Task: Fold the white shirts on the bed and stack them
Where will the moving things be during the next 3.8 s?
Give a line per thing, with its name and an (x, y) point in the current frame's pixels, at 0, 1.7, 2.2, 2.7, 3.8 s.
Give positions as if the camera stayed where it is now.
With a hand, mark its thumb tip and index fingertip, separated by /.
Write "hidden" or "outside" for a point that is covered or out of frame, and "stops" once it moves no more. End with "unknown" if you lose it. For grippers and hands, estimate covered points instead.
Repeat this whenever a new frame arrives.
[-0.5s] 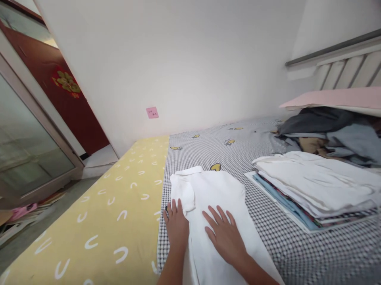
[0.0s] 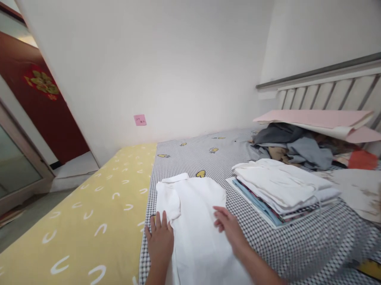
white shirt: (195, 226) (187, 229) (195, 242) (193, 249) (192, 251)
left hand: (165, 225)/(164, 212) (167, 225)/(164, 213) (166, 225)/(164, 213) outside outside
right hand: (217, 213)/(214, 210) (187, 208)/(185, 201) unknown

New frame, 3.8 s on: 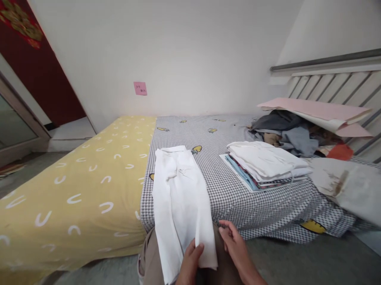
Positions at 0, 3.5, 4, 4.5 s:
right hand: (219, 225)/(216, 225) (194, 180)/(190, 175) stops

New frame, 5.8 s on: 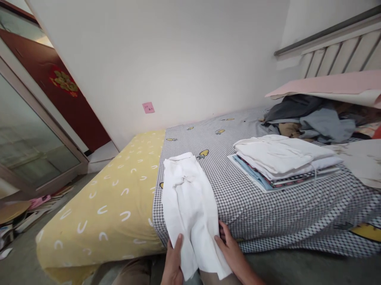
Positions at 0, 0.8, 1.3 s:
left hand: (180, 233)/(177, 231) (185, 235)/(185, 234) (185, 236)/(187, 233)
right hand: (216, 235)/(216, 222) (217, 235)/(216, 223) (222, 225)/(214, 226)

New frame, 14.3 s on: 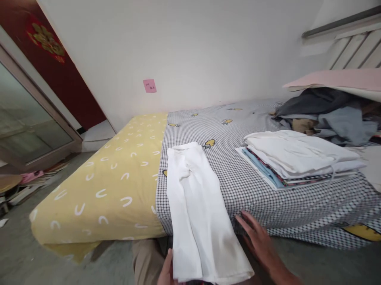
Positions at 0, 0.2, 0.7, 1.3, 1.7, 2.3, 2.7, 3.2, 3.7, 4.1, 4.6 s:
white shirt: (198, 202) (197, 201) (197, 201) (194, 168) (190, 166) (187, 165) (186, 165) (187, 165) (188, 165) (188, 162) (186, 165)
right hand: (245, 230)/(236, 216) (240, 236)/(229, 225) (233, 233)/(225, 233) (206, 154)/(202, 156) (202, 152)/(199, 156) (209, 158)/(207, 160) (206, 165)/(212, 159) (210, 170)/(205, 163) (185, 179)/(183, 171) (184, 178)/(182, 170) (186, 175)/(183, 170)

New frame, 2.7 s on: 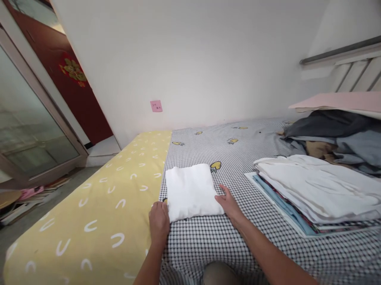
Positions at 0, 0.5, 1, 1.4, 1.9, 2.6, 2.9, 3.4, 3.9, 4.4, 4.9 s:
left hand: (163, 204)/(167, 209) (163, 203)/(167, 209) (163, 204)/(168, 210) (163, 189)/(166, 184) (189, 203)/(188, 193) (191, 204)/(188, 192) (191, 204)/(188, 193) (191, 204)/(187, 192) (190, 202)/(186, 192) (154, 213)/(152, 203) (155, 214)/(151, 205)
right hand: (214, 194)/(220, 185) (219, 200)/(212, 191) (189, 211)/(187, 198) (188, 209)/(186, 197) (190, 206)/(187, 197) (201, 189)/(194, 185) (195, 181)/(194, 174) (200, 193)/(198, 185) (209, 208)/(206, 197) (213, 206)/(210, 194) (207, 220)/(192, 204)

